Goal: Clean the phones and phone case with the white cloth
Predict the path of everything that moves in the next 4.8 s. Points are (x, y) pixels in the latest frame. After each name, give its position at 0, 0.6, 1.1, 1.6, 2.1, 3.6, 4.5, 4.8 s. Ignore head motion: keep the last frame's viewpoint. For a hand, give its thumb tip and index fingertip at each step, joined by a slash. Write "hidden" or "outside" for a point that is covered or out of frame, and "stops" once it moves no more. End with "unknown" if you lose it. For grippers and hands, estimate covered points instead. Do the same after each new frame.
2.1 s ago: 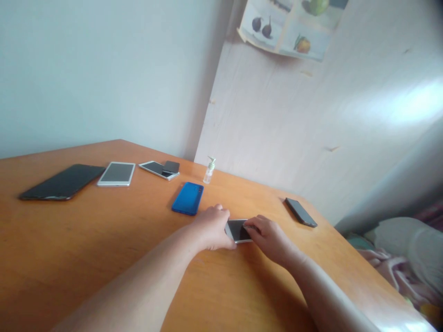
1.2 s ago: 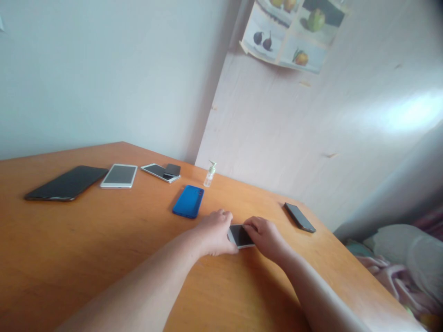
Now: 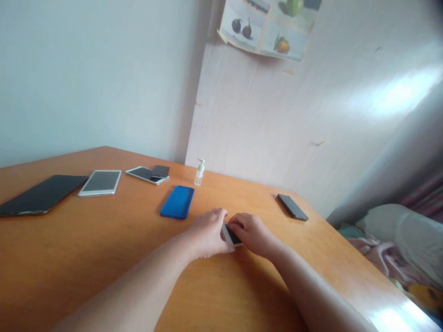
white smartphone: (234, 236) (231, 237) (229, 237) (235, 232) (238, 230) (248, 236) stops
small white cloth: hidden hidden hidden hidden hidden (244, 227) (241, 219) (239, 219)
left hand: (232, 248)/(228, 219) (231, 247)/(228, 222) (231, 247)/(228, 220) (231, 249)/(228, 229) (230, 249)/(228, 230) (245, 226)/(241, 225) (237, 221)/(236, 222) (238, 222)/(238, 222)
right hand: (235, 224)/(232, 228) (230, 225)/(227, 230) (232, 229)/(228, 234) (243, 241)/(238, 246) (246, 243)/(244, 246) (245, 216)/(244, 222) (245, 217)/(246, 216) (242, 220)/(239, 222)

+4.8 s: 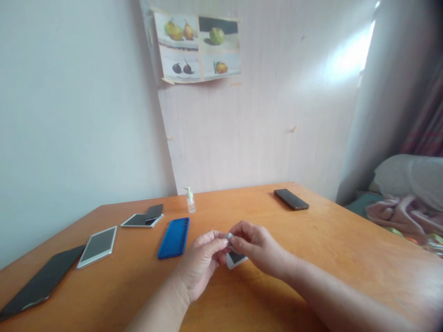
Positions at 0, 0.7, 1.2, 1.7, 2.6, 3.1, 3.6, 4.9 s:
right hand: (231, 239)/(232, 241) (235, 237)/(239, 237) (233, 236)/(235, 239) (233, 240)/(235, 240) (230, 236)/(235, 242) (235, 236)/(235, 239) (235, 235)/(236, 238) (232, 248)/(224, 249)

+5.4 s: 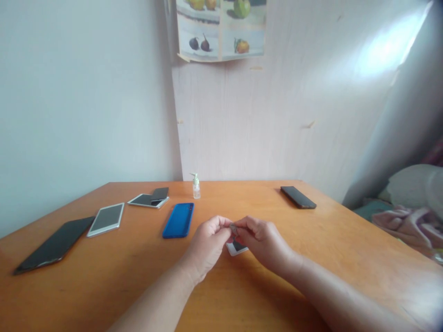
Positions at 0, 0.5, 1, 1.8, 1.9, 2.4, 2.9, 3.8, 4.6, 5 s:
white smartphone: (237, 246) (237, 246) (241, 239) (240, 239) (236, 241) (239, 240) (245, 237) (246, 236) (240, 226) (240, 225)
small white cloth: (233, 229) (237, 231) hidden hidden hidden hidden hidden (263, 215) (270, 205) (258, 211)
left hand: (234, 229)/(237, 229) (235, 228)/(234, 228) (239, 253)/(231, 227) (236, 255)/(232, 230) (236, 254)/(232, 230) (237, 255)/(232, 230) (237, 255)/(232, 230) (240, 256)/(232, 231) (226, 241)/(225, 218) (228, 239)/(225, 219)
right hand: (237, 231)/(233, 235) (243, 229)/(238, 235) (252, 229)/(248, 234) (248, 233)/(245, 239) (246, 236)/(241, 241) (250, 232)/(246, 236) (260, 227)/(260, 231) (265, 217)/(266, 220) (271, 204)/(274, 206) (258, 213)/(257, 212)

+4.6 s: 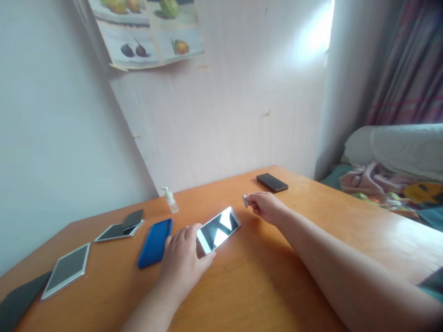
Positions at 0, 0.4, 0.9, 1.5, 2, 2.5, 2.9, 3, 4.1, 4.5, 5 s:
small white cloth: (246, 200) (234, 210) (226, 216) hidden hidden hidden hidden hidden hidden hidden hidden
right hand: (246, 199)/(249, 200) (235, 211)/(234, 211) (227, 220)/(225, 222) (224, 219)/(222, 219) (220, 223)/(218, 222) (221, 220)/(219, 220) (218, 223)/(216, 221) (218, 223)/(216, 221) (222, 217)/(221, 217) (225, 221)/(223, 222) (222, 235)/(220, 236)

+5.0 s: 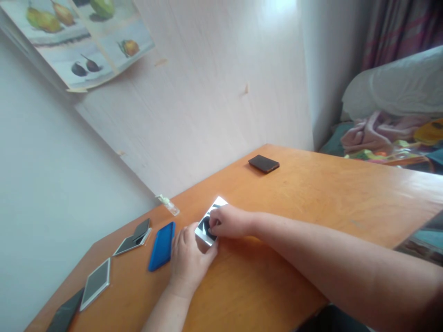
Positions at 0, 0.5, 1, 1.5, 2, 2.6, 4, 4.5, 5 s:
right hand: (216, 228)/(216, 229) (219, 235)/(216, 234) (227, 216)/(226, 216) (231, 215)/(230, 215) (231, 215)/(229, 215) (228, 223)/(226, 223) (212, 228)/(212, 230) (211, 224)/(212, 227) (218, 208)/(218, 210)

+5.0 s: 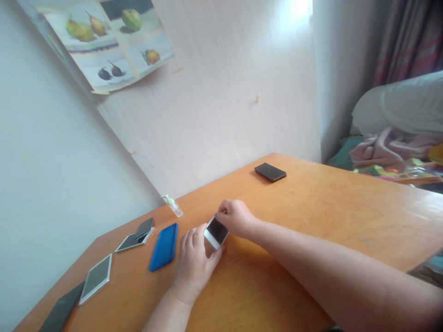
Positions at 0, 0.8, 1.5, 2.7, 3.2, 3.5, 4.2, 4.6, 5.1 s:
white smartphone: (217, 230) (223, 227) (223, 229) (202, 223) stops
blue phone case: (164, 247) (164, 247) (164, 247) (164, 241) (167, 222) (176, 223) (226, 243) (226, 242) (217, 254)
left hand: (219, 245)/(209, 226) (220, 246)/(211, 233) (224, 248)/(212, 238) (177, 247)/(175, 249) (149, 232)/(156, 232) (161, 232)/(167, 235) (224, 262)/(211, 237) (230, 266)/(213, 230) (231, 263)/(208, 223)
right hand: (223, 214)/(222, 215) (234, 207)/(235, 210) (234, 221)/(234, 222) (236, 195)/(240, 199) (234, 194)/(238, 198) (235, 191)/(238, 195) (236, 216)/(237, 217) (241, 215)/(243, 216) (222, 237)/(222, 240)

